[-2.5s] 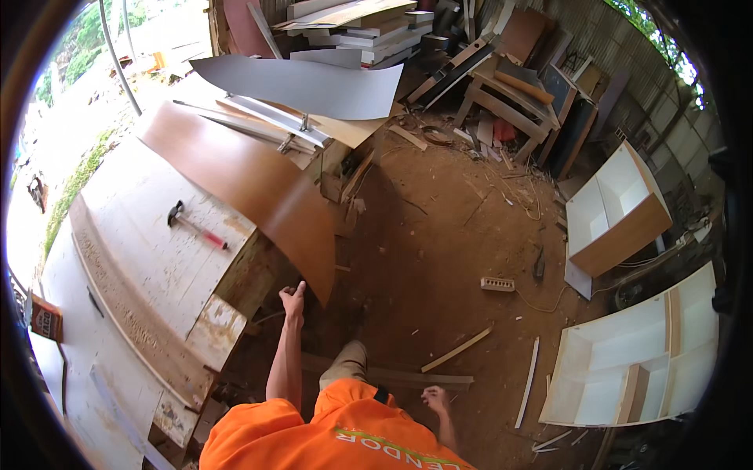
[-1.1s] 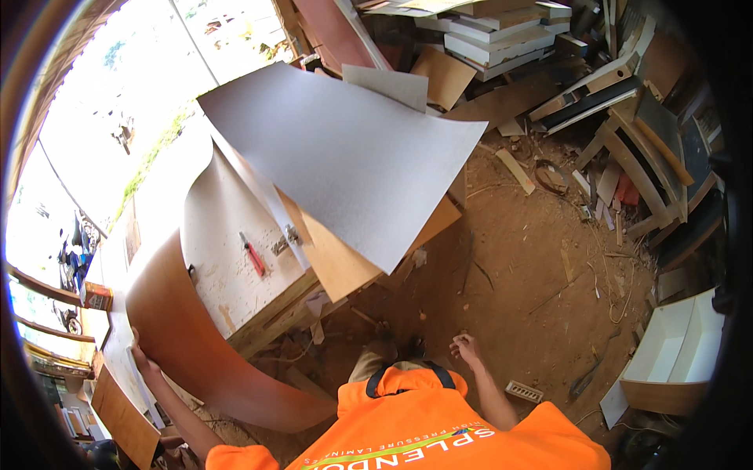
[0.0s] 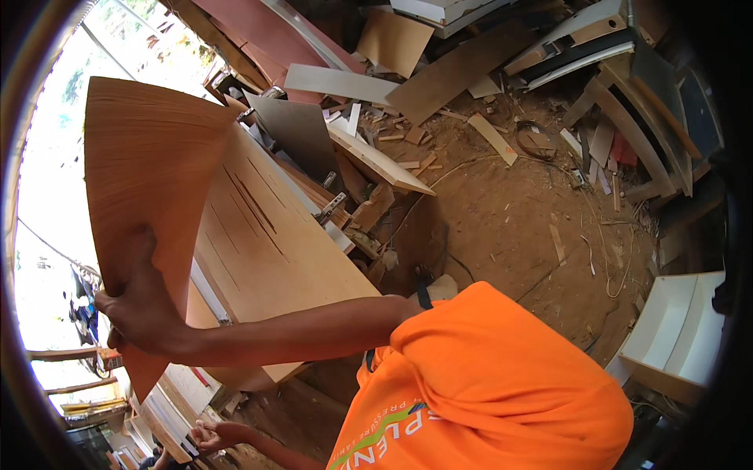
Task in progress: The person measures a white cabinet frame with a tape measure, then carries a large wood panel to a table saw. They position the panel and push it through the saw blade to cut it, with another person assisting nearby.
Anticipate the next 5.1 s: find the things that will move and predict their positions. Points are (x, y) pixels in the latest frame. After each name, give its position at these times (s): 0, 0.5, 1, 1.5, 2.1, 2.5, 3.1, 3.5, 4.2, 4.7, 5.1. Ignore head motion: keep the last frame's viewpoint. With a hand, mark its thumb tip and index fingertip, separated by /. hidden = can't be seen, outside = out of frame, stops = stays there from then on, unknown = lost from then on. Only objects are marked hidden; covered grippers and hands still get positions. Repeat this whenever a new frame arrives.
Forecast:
large grey laminate sheet: (147, 194) (220, 216) (249, 228) (225, 242) (225, 242) (225, 242) (225, 242) (225, 242) hidden hidden hidden
green tape measure with yellow blade: hidden hidden hidden hidden hidden hidden (259, 426) outside outside outside outside
left hand: (198, 420)/(193, 428) (280, 384)/(281, 366) (291, 362)/(292, 357) (300, 380)/(303, 366) (468, 374)/(473, 376) (404, 402)/(405, 406) outside outside outside outside outside
right hand: (103, 291)/(158, 231) (241, 354)/(245, 368) (394, 224)/(402, 227) (371, 202)/(369, 197) (366, 188)/(362, 185) (358, 175)/(349, 165) (239, 431)/(232, 413) outside outside outside outside

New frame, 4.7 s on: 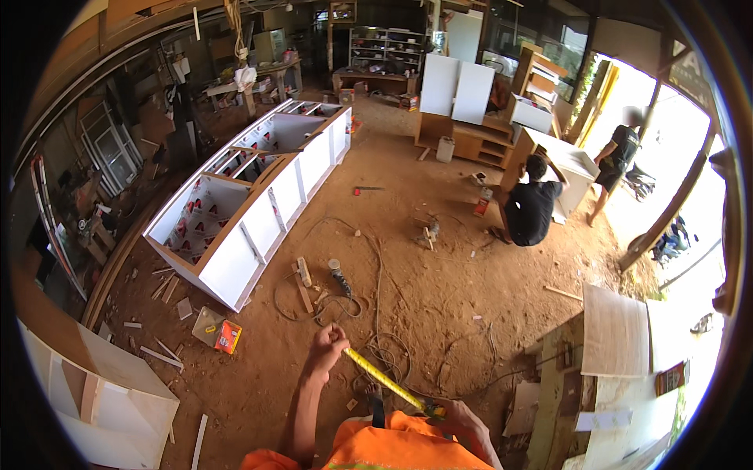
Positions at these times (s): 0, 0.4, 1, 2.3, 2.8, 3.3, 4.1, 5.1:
green tape measure with yellow blade: (433, 409) (415, 301) (381, 176) (217, 194) (155, 253) (126, 301) (119, 257) (142, 244)
left hand: (349, 342)/(342, 337) (340, 240)/(335, 235) (293, 171)/(291, 171) (195, 218)/(193, 218) (146, 292)/(145, 292) (89, 340)/(89, 338) (114, 270)/(115, 268) (147, 242)/(147, 245)
right hand: (431, 422)/(431, 403) (412, 301)/(410, 310) (376, 194)/(380, 200) (214, 199)/(215, 205) (149, 249)/(149, 257) (135, 309)/(138, 313) (111, 248)/(113, 250) (138, 236)/(141, 235)

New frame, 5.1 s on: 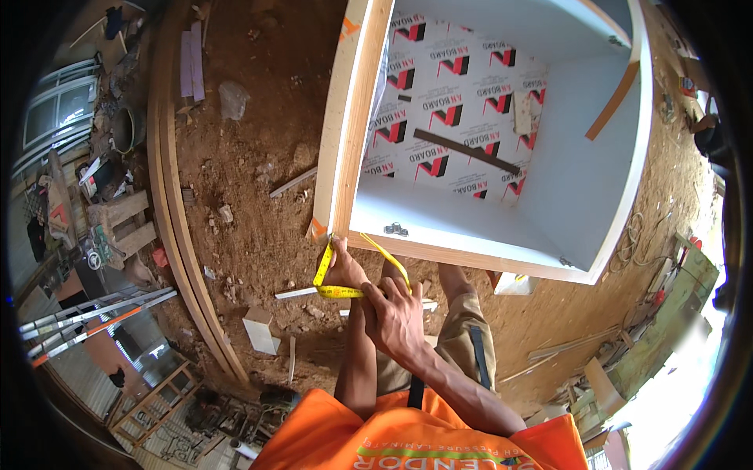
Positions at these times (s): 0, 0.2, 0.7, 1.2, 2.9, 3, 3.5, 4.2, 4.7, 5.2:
green tape measure with yellow blade: (382, 296) (375, 301) (369, 299) (379, 301) (557, 449) (564, 449) (606, 427) (664, 387) (688, 358) (695, 353)
left hand: (335, 237)/(336, 240) (334, 242)/(335, 247) (335, 236)/(335, 242) (335, 238)/(336, 243) (562, 449)/(562, 441) (570, 446)/(568, 441) (604, 430)/(604, 423) (662, 390)/(664, 384) (687, 361)/(688, 357) (694, 355)/(696, 352)
right hand: (368, 307)/(365, 286) (364, 309)/(361, 285) (353, 307)/(354, 287) (362, 308)/(363, 291) (560, 452)/(559, 445) (568, 452)/(569, 446) (603, 434)/(601, 431) (645, 405)/(641, 402) (649, 394)/(647, 393) (658, 388)/(657, 387)

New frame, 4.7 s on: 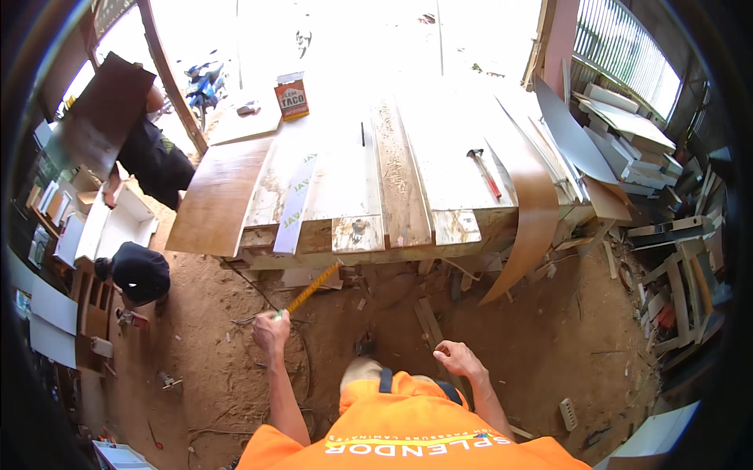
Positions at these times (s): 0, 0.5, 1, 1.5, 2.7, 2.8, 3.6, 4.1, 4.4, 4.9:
green tape measure with yellow blade: (277, 317) (291, 186) (314, 159) (321, 159) (322, 153) (318, 156) (455, 204) (448, 188) stops
claw hammer with red grip: (485, 173) (485, 173) (485, 173) (485, 173) (485, 173) (485, 173) (485, 166) (418, 132) (394, 118) (390, 126)
left hand: (284, 311)/(278, 315) (296, 181)/(289, 184) (322, 155)/(316, 156) (328, 155)/(324, 157) (330, 146)/(324, 149) (327, 147)/(322, 152) (460, 213)/(460, 204) (386, 162)/(372, 159) (382, 172)/(374, 172) (382, 173)/(375, 173)
right hand: (436, 353)/(439, 352) (425, 259)/(424, 267) (422, 156)/(426, 154) (409, 153)/(414, 144) (426, 152)/(436, 145) (455, 160)/(466, 157) (487, 171)/(488, 179) (415, 138)/(417, 144) (389, 127)/(397, 125) (389, 131)/(397, 130)

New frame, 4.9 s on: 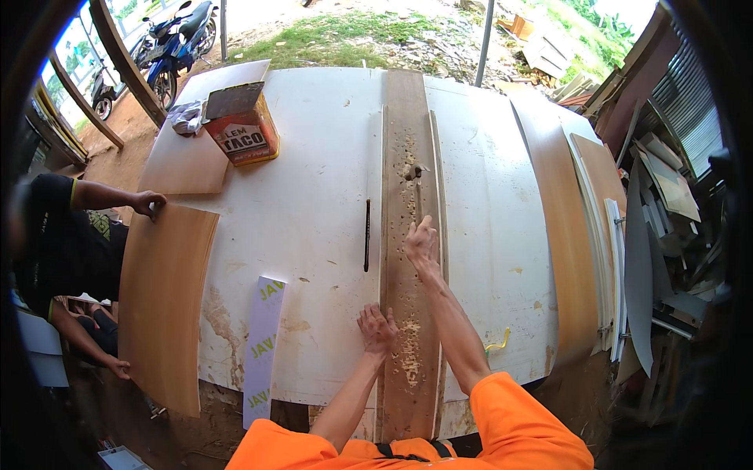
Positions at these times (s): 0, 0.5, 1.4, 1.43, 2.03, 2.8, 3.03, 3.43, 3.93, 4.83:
claw hammer with red grip: (418, 209) (458, 282) (437, 396) (437, 396) (412, 410) (423, 398) (419, 400) (413, 381) (415, 378) (409, 385)
left hand: (389, 310)/(377, 306) (390, 307)/(376, 301) (395, 406)/(377, 388) (395, 406)/(378, 387) (390, 407)/(376, 387) (387, 409)/(375, 392) stops
right hand: (414, 223)/(426, 217) (446, 304)/(451, 309) (430, 403)/(436, 395) (428, 403)/(435, 395) (404, 415)/(416, 406) (412, 403)/(419, 396) (410, 404)/(417, 398) (405, 385)/(413, 380) stops

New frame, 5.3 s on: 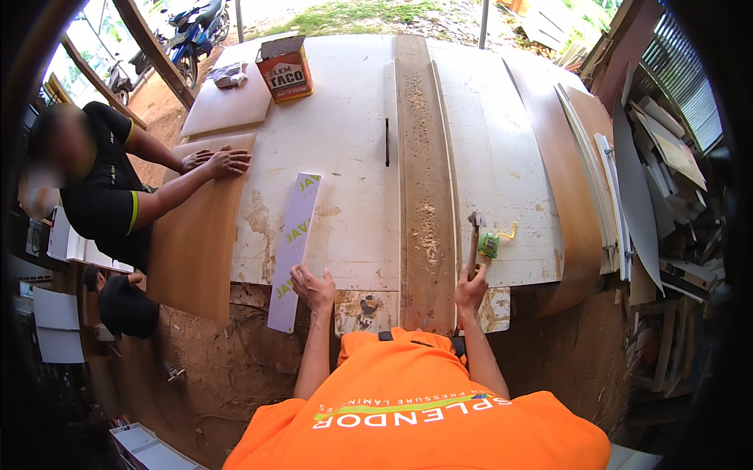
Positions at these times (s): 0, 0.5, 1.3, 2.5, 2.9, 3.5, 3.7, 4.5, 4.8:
claw hammer with red grip: (473, 250) (519, 263) (521, 258) (515, 267) stops
white board strip with green lettering: (294, 249) (297, 247) (299, 244) (290, 236) (290, 236) (290, 236) (290, 236) (284, 212) (280, 211)
left hand: (327, 271)/(305, 262) (305, 276)/(279, 263) (300, 260)/(303, 261) (387, 282)/(366, 259) (387, 283)/(367, 260) (381, 288)/(366, 264) (369, 284)/(354, 265) (294, 262)/(271, 251) (288, 252)/(267, 240)
right hand: (466, 265)/(471, 267) (515, 272)/(526, 272) (517, 267)/(527, 263) (449, 283)/(459, 265) (451, 280)/(461, 262) (453, 287)/(463, 269) stops

